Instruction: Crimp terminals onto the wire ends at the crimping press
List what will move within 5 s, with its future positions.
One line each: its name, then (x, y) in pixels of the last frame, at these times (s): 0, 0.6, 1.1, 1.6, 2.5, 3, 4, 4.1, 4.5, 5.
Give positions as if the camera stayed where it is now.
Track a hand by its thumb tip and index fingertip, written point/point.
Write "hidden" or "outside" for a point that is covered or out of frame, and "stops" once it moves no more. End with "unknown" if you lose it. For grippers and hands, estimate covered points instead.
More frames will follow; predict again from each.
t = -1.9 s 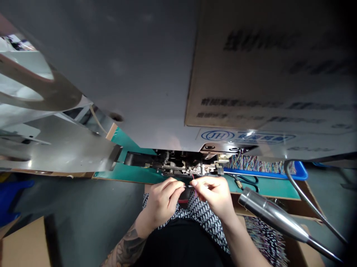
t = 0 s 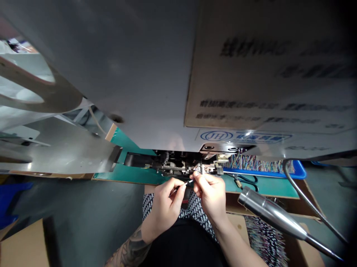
short black cable with multicolored wire ends: (188, 183) (187, 188) (187, 192) (187, 194) (187, 181) (187, 181) (188, 193) (188, 193) (189, 195) (170, 200)
left hand: (183, 186)/(185, 191) (183, 187)/(183, 197) (181, 194)/(182, 201) (179, 198)/(182, 203) (182, 183)/(184, 189) (182, 184)/(184, 190) (183, 195)/(183, 201) (183, 195)/(184, 201) (185, 197)/(185, 202) (170, 192)/(171, 198)
right hand: (194, 170)/(190, 184) (192, 176)/(188, 186) (192, 186)/(191, 188) (193, 188)/(192, 191) (194, 170)/(192, 184) (193, 171)/(190, 181) (196, 181)/(192, 185) (196, 181)/(192, 186) (195, 181)/(193, 188) (193, 204)/(188, 187)

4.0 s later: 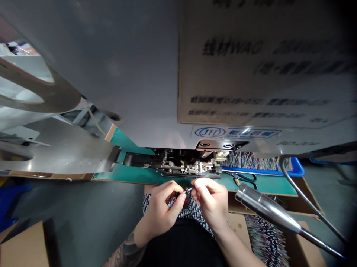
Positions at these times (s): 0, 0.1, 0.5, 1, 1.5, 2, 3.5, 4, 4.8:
short black cable with multicolored wire ends: (187, 191) (187, 191) (188, 193) (169, 198) (182, 203) (192, 199) (196, 207) (196, 210) (195, 206)
left hand: (182, 193)/(182, 200) (182, 194)/(183, 199) (184, 196)/(184, 201) (169, 191)/(170, 196) (182, 200)/(184, 206) (186, 203)/(190, 207) (193, 218)/(196, 197) (200, 217)/(203, 196) (200, 212)/(200, 193)
right hand: (195, 179)/(191, 184) (194, 179)/(191, 185) (193, 180)/(192, 187) (192, 202)/(187, 186) (196, 189)/(191, 188) (195, 197)/(193, 206) (199, 198)/(202, 207) (196, 199)/(202, 212) (197, 199)/(197, 201)

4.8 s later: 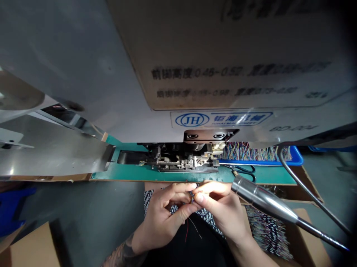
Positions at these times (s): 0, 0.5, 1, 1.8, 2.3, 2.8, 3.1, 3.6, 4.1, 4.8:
short black cable with multicolored wire ends: (192, 200) (193, 199) (195, 203) (196, 204) (195, 204) (195, 204) (192, 205) (190, 195) (191, 198) (184, 203)
left hand: (196, 206)/(196, 188) (194, 204)/(196, 188) (195, 207)/(199, 191) (198, 209)/(201, 192) (197, 210)/(198, 192) (196, 209)/(196, 192) (197, 217)/(194, 188) (194, 199)/(190, 197) (195, 201)/(191, 202) (186, 201)/(182, 202)
right hand: (194, 194)/(194, 195) (194, 195)/(195, 196) (196, 194)/(196, 199) (195, 193)/(194, 201) (194, 193)/(196, 204) (193, 193)/(197, 204) (194, 192)/(195, 205) (193, 190)/(190, 197) (196, 198)/(192, 201) (235, 181)/(228, 180)

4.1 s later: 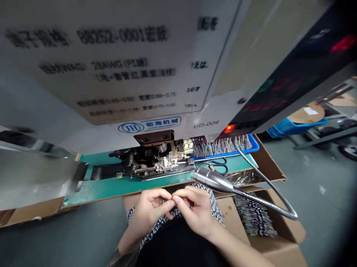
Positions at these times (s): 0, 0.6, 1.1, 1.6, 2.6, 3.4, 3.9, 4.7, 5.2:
short black cable with multicolored wire ends: (172, 198) (168, 206) hidden hidden (164, 212) (164, 210) (166, 210) stops
dark-handled scissors: (215, 165) (215, 165) (213, 165) (213, 188) (191, 199) (192, 197) stops
left hand: (176, 200)/(174, 203) (168, 202)/(166, 205) unknown
right hand: (176, 197)/(173, 201) (211, 174)/(206, 175) (220, 170)/(214, 166) (217, 188)/(215, 190) (198, 202)/(193, 195) (199, 202)/(196, 193) (199, 199)/(197, 194) stops

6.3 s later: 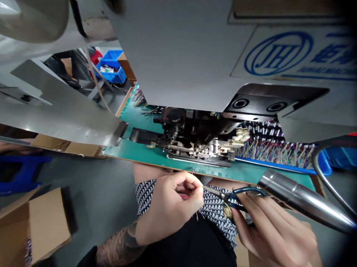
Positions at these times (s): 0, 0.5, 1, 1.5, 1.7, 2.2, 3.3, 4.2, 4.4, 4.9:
short black cable with multicolored wire ends: (196, 208) (197, 207) (197, 208) (196, 208) (196, 207) (196, 207) (196, 208) (196, 197) (198, 193) (198, 210)
dark-handled scissors: (230, 198) (230, 197) (230, 197) (230, 196) (230, 196) (230, 196) hidden (258, 169) stops
left hand: (199, 191)/(201, 193) (199, 190)/(201, 193) (200, 190)/(202, 193) (200, 190)/(201, 193) (201, 191)/(201, 194) (201, 189)/(201, 193) (203, 189)/(200, 192) (201, 178)/(195, 182) (196, 171)/(190, 176) (196, 181)/(193, 183)

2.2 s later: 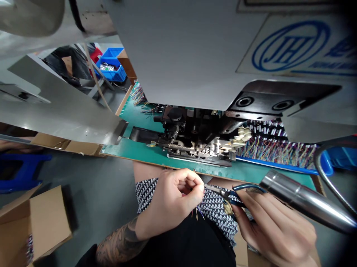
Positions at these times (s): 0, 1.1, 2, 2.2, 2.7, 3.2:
short black cable with multicolored wire ends: (196, 207) (196, 208) (197, 197) (198, 193) (198, 209) (266, 145)
dark-handled scissors: (230, 196) hidden (259, 169) (259, 169) (259, 169) hidden
left hand: (202, 189)/(202, 193) (204, 189)/(200, 191) (201, 178)/(195, 181) (197, 171)/(190, 176) (196, 181)/(193, 182) (182, 186)/(181, 186)

